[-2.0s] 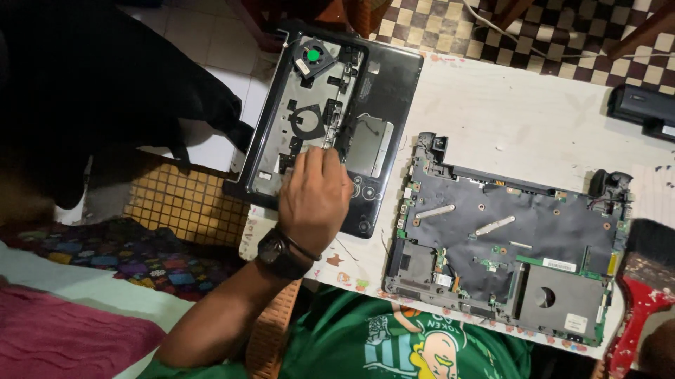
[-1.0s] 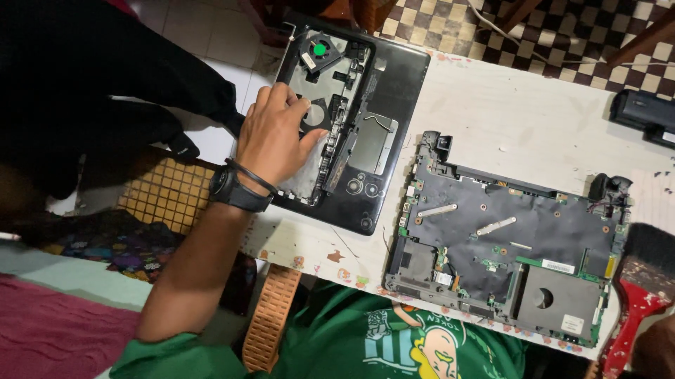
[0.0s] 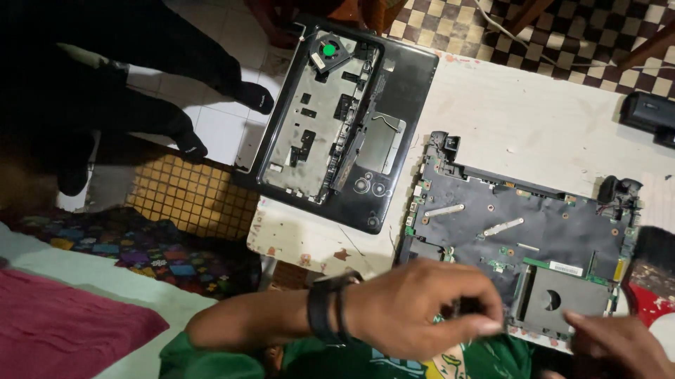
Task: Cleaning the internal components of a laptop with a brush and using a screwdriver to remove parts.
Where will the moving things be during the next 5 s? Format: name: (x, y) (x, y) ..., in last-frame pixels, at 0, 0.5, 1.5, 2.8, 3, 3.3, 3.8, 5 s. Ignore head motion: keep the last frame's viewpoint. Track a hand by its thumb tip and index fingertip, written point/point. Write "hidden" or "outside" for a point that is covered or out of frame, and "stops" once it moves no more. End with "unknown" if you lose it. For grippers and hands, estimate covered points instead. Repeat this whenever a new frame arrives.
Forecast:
black ring-shaped fan cover: (462, 308) (471, 300) hidden (498, 270) (493, 272) (478, 264) (452, 236) (434, 225)
cooling fan with green sticker: (330, 52) (330, 52) (332, 70) (391, 101) stops
red-handled screwdriver: hidden (503, 353) (545, 332) (595, 291) (669, 295) (632, 277) stops
left hand: (488, 321)/(489, 317) (503, 313)/(502, 315) (336, 102)/(333, 74) (492, 272)/(481, 278) (493, 269)/(490, 276) (479, 237)/(473, 247) (432, 202)/(472, 208) (416, 198)/(460, 211)
right hand: (539, 363)/(545, 300) (492, 354)/(501, 300) (519, 328)/(544, 283) (618, 304)/(601, 270) outside (634, 276)/(656, 255) (621, 287)/(654, 247) (624, 290)/(654, 257)

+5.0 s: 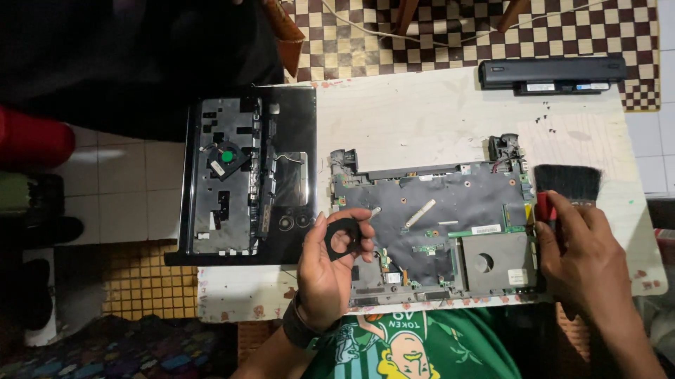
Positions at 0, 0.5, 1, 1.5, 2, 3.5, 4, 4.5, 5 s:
black ring-shaped fan cover: (342, 239) (341, 239) (342, 238) (331, 233) (331, 233) hidden hidden (378, 229) (379, 231)
wide red-handled paintbrush: (570, 196) (570, 196) (568, 216) (567, 212) (585, 203) (423, 266) (420, 274) (428, 269) (429, 277)
left hand: (319, 220)/(365, 216) (319, 218)/(366, 216) (319, 219)/(367, 216) (306, 215)/(354, 212) (302, 214)/(353, 210) (368, 226)/(401, 200) (369, 229)/(393, 198) stops
right hand: (540, 229)/(550, 192) (579, 225)/(605, 193) (571, 228)/(599, 213) (563, 242)/(593, 199) (597, 238)/(616, 197) (466, 324)/(432, 275) (459, 330)/(424, 285) (470, 324)/(434, 277) (474, 331)/(437, 281)

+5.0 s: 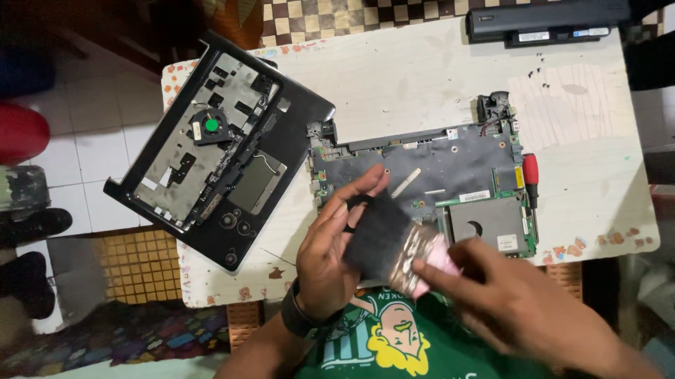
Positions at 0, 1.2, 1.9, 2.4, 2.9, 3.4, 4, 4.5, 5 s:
wide red-handled paintbrush: (409, 256) (416, 230) (400, 263) (409, 229) (424, 220) (428, 212) (411, 246) (419, 234) (438, 220)
left hand: (342, 209)/(373, 176) (348, 210)/(377, 175) (339, 211)/(371, 183) (337, 217)/(357, 184) (349, 222)/(370, 191) (350, 225)/(371, 195) (349, 218)/(372, 188) (352, 222)/(376, 190) (349, 219)/(372, 186)
right hand: (463, 302)/(423, 255) (464, 284)/(428, 238) (452, 298)/(411, 263) (471, 276)/(426, 235) (483, 276)/(441, 234) (482, 269)/(443, 227) (475, 274)/(435, 235) (481, 268)/(442, 230) (494, 265)/(453, 225)

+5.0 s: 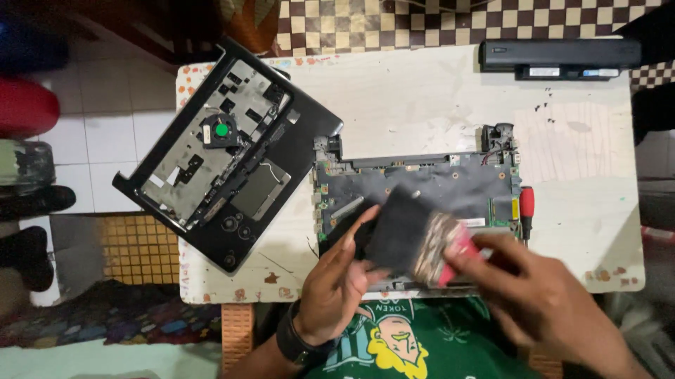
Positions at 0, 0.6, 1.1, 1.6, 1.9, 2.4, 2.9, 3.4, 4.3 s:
black ring-shaped fan cover: (365, 238) (367, 234) (367, 229) (361, 231) (359, 230) (361, 226) (363, 233) (359, 230) (376, 246)
wide red-handled paintbrush: (432, 245) (439, 243) (441, 225) (420, 249) (417, 248) (432, 239) (458, 202) (421, 233) (443, 218)
left hand: (348, 239)/(372, 207) (351, 238)/(372, 202) (353, 236)/(372, 203) (351, 238)/(371, 202) (350, 235)/(368, 200) (347, 235)/(364, 199) (347, 239)/(365, 203) (351, 240)/(369, 205) (352, 241)/(385, 216)
right hand: (482, 293)/(446, 252) (492, 293)/(450, 249) (496, 290)/(453, 240) (481, 291)/(442, 250) (481, 292)/(439, 249) (483, 289)/(446, 242) (498, 270)/(463, 227) (485, 283)/(447, 238) (485, 281)/(453, 238)

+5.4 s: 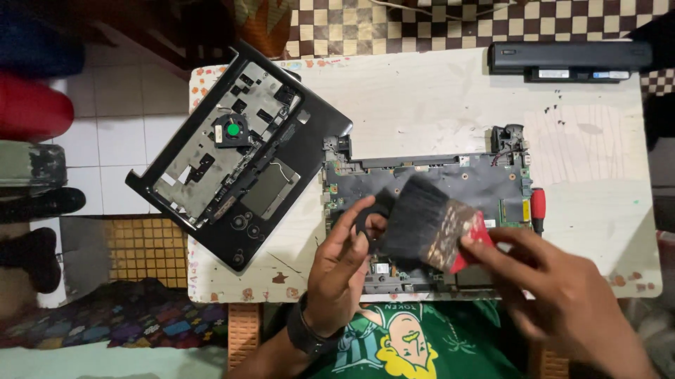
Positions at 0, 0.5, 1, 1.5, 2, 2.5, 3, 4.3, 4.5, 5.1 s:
black ring-shaped fan cover: (371, 223) (368, 226) (370, 228) hidden hidden hidden (366, 226) (349, 221) (358, 223) (244, 194)
wide red-handled paintbrush: (447, 234) (435, 249) (436, 254) (418, 255) (415, 252) (416, 246) (432, 236) (466, 226) (482, 221) (538, 198)
left hand: (363, 240)/(370, 197) (361, 225)/(364, 203) (366, 232)/(369, 206) (367, 239)/(378, 203) (365, 256)/(350, 228) (354, 233)/(388, 213) (353, 233)/(379, 200) (345, 231)/(354, 196) (348, 237)/(356, 195) (217, 186)/(256, 161)
right hand: (504, 291)/(464, 243) (502, 291)/(465, 250) (493, 291)/(462, 254) (474, 302)/(436, 260) (466, 297)/(434, 256) (467, 285)/(444, 248) (473, 282)/(451, 249) (507, 274)/(487, 239) (516, 271)/(505, 232) (556, 242)/(560, 208)

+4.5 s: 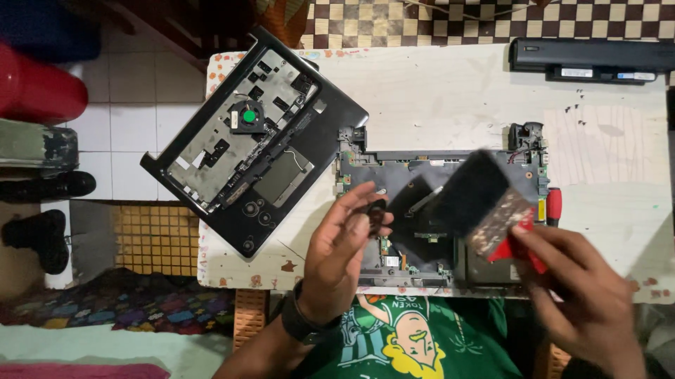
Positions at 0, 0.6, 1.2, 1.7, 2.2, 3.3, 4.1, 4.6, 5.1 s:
black ring-shaped fan cover: (372, 215) (260, 181) hidden hidden hidden hidden hidden hidden hidden
cooling fan with green sticker: (247, 117) (247, 117) (247, 118) (245, 117) (398, 196) (415, 222) (412, 214) (414, 214) (409, 219)
wide red-handled paintbrush: (497, 220) (554, 199) (631, 197) (610, 197) (499, 244) (499, 234) (490, 213) (482, 207) (484, 216)
left hand: (363, 228)/(371, 188) (235, 172)/(274, 149) (252, 121)/(234, 115) (266, 117)/(226, 117) (376, 195)/(404, 186) (406, 218)/(424, 220) (408, 211)/(411, 226) (408, 215)/(429, 206) (403, 218)/(421, 217)
right hand: (529, 272)/(520, 232) (571, 244)/(577, 209) (629, 237)/(639, 208) (614, 232)/(624, 206) (549, 301)/(526, 256) (555, 307)/(516, 239) (531, 295)/(506, 233) (523, 289)/(502, 223) (535, 289)/(510, 221)

